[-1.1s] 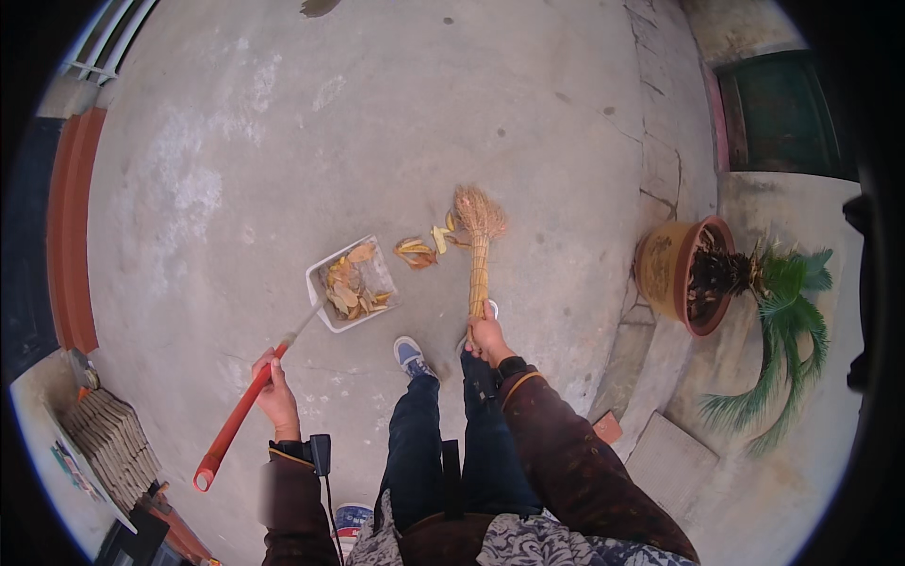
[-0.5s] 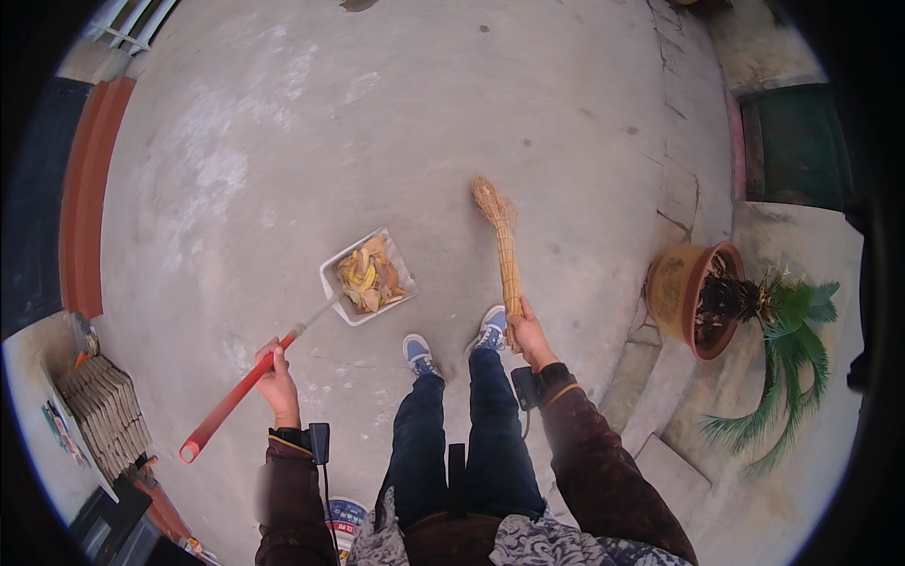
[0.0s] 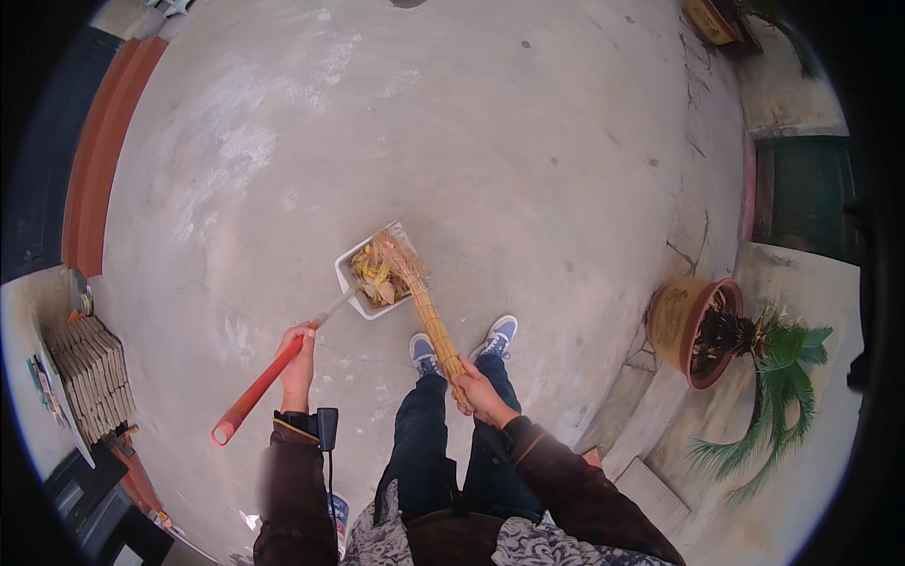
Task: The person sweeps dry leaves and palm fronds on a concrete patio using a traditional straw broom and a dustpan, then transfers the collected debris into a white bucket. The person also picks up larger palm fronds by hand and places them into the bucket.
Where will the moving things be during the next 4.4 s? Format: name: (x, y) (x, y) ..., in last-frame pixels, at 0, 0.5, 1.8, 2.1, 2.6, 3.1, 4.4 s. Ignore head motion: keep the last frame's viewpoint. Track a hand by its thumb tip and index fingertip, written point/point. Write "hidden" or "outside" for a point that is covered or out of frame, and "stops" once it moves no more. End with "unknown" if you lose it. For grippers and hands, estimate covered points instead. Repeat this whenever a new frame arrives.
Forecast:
straw hand broom: (423, 301) (419, 300) outside outside (288, 564) outside outside
white dustpan with long red handle: (379, 272) (360, 285) outside outside outside outside outside
pile of dry yellow leaves: (378, 273) (372, 279) outside outside outside stops
left hand: (309, 331)/(310, 330) (304, 339)/(306, 339) outside outside outside outside outside
right hand: (456, 378)/(459, 355) (474, 373)/(472, 354) outside outside outside outside outside

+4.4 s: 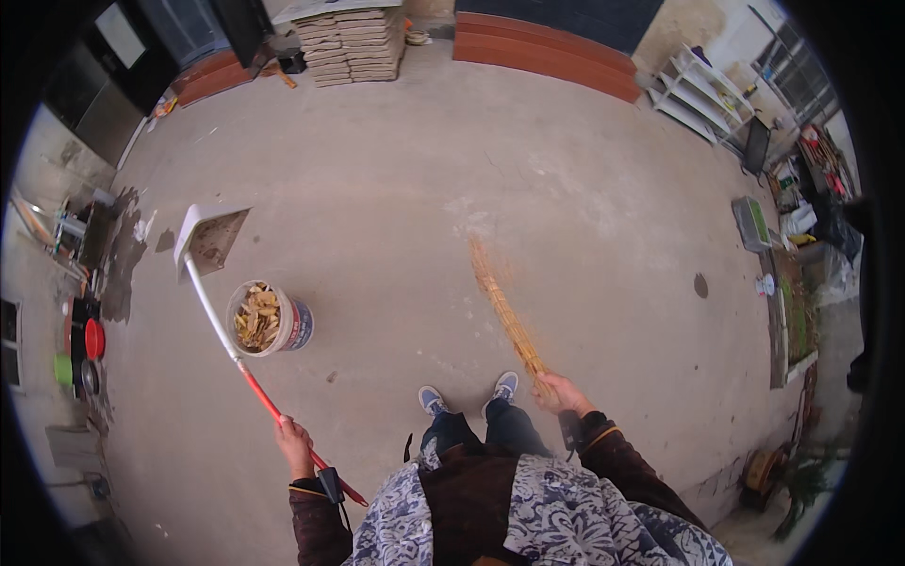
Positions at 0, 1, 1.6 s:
straw hand broom: (502, 304) (636, 362) (599, 342)
white dustpan with long red handle: (212, 238) (575, 306) (569, 293)
left hand: (282, 416)/(292, 421) (536, 323)/(540, 324) (542, 288)/(534, 295)
right hand: (540, 371)/(530, 371) (623, 391)/(621, 392) (581, 362)/(586, 365)

